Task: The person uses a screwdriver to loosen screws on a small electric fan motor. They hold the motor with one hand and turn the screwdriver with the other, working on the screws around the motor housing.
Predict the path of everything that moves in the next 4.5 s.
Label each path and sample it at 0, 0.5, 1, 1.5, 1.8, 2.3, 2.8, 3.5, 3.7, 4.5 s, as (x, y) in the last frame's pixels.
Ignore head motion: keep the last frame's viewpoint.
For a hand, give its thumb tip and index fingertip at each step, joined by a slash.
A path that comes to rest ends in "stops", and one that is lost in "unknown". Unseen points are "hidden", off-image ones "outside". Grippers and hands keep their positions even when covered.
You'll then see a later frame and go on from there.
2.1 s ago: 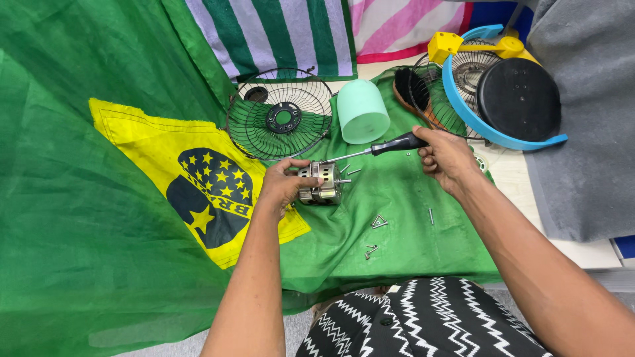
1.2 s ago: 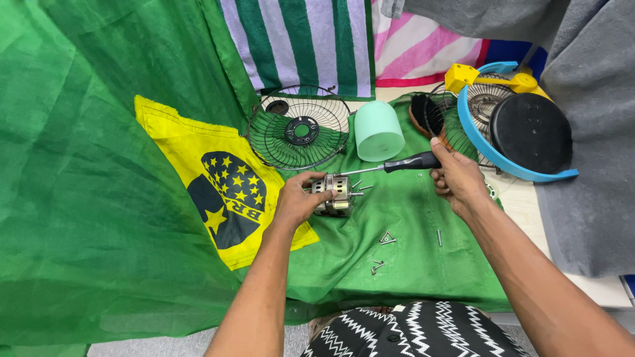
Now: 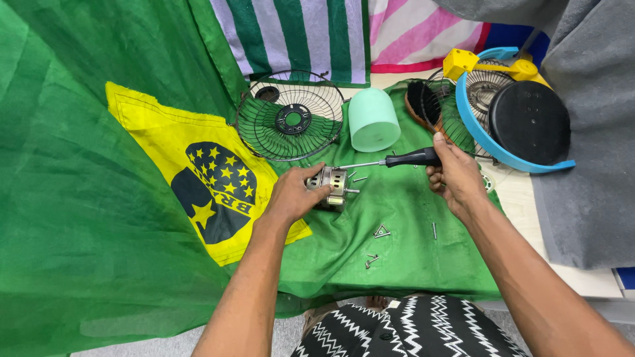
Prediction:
right hand: (437, 140)/(432, 156) (443, 146)/(427, 161) (435, 154)/(429, 143) (443, 142)/(436, 139) (443, 143)/(432, 138) (447, 141)/(440, 141) (449, 147)/(442, 148) (444, 147)/(439, 137) (448, 152)/(440, 147) (444, 163)/(435, 156)

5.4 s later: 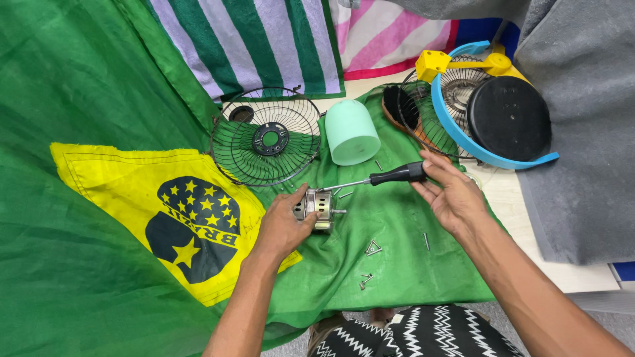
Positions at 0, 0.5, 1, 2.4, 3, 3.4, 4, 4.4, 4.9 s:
black-handled screwdriver: (376, 179) (376, 182) (377, 185) (376, 184) (377, 191) (376, 189) (376, 193) (377, 192) (376, 186)
right hand: (429, 166)/(424, 154) (432, 172)/(426, 160) (433, 175)/(428, 168) (429, 170)/(425, 162) (430, 181)/(424, 174) (420, 173)/(416, 191) (415, 196)/(411, 188) (423, 187)/(416, 181) (422, 180)/(416, 168)

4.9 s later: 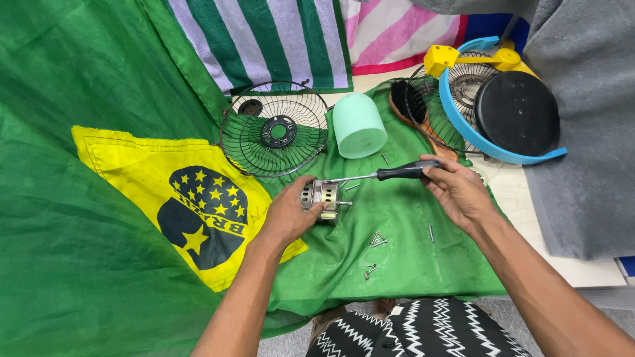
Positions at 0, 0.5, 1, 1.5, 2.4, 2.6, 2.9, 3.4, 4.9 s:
right hand: (429, 168)/(423, 157) (431, 164)/(418, 165) (426, 160)/(422, 154) (430, 163)/(425, 154) (434, 151)/(429, 149) (433, 150)/(430, 149) (434, 148)/(430, 145) (435, 146)/(427, 144) (428, 150)/(426, 145)

